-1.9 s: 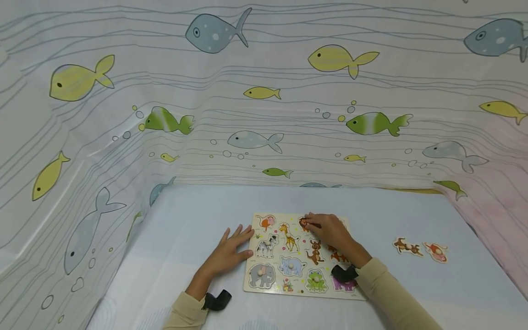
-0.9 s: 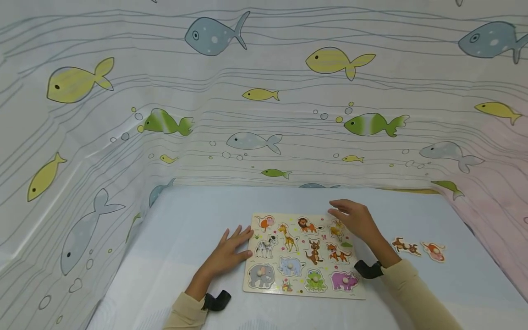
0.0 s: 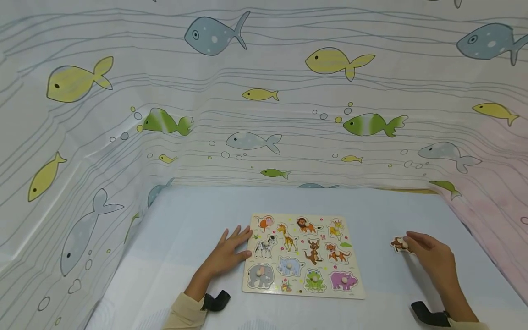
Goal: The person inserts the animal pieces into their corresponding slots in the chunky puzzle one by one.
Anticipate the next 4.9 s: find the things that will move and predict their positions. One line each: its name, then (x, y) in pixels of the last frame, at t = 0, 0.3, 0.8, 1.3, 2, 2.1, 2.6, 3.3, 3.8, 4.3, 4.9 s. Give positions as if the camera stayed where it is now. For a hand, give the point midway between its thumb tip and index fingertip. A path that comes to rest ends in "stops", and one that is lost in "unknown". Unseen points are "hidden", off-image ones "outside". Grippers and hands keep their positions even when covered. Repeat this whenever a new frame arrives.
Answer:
brown kangaroo puzzle piece: (403, 245) (403, 245) (403, 245) (402, 246) (397, 246) (395, 245) (371, 244) (333, 246) (319, 248) (314, 250) (314, 251)
right hand: (403, 237) (408, 240) (405, 245) (403, 245) (396, 240) (392, 239) (366, 240) (328, 239) (314, 243) (309, 246) (308, 248)

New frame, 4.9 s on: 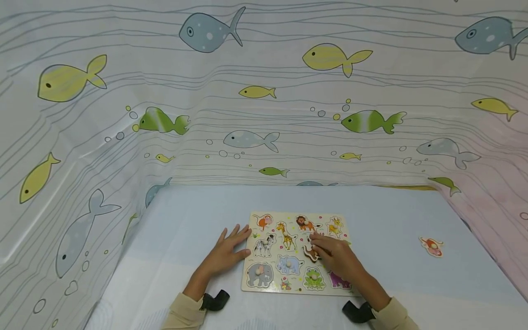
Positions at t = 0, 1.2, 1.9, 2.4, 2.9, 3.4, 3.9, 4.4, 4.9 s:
right hand: (307, 246) (306, 247) (306, 249) (332, 230) (403, 230) (442, 240) (436, 242) (434, 245) (431, 237)

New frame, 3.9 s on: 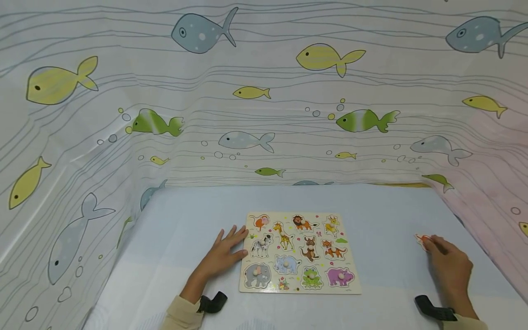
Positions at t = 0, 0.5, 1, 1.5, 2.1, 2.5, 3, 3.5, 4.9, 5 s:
orange monkey puzzle piece: (427, 243) (426, 242) (425, 237) (395, 224) (351, 213) (332, 212) (317, 213) (301, 215) (260, 219) (260, 221)
right hand: (430, 239) (429, 242) (426, 233) (395, 222) (349, 211) (330, 211) (314, 212) (297, 213) (258, 216) (256, 218)

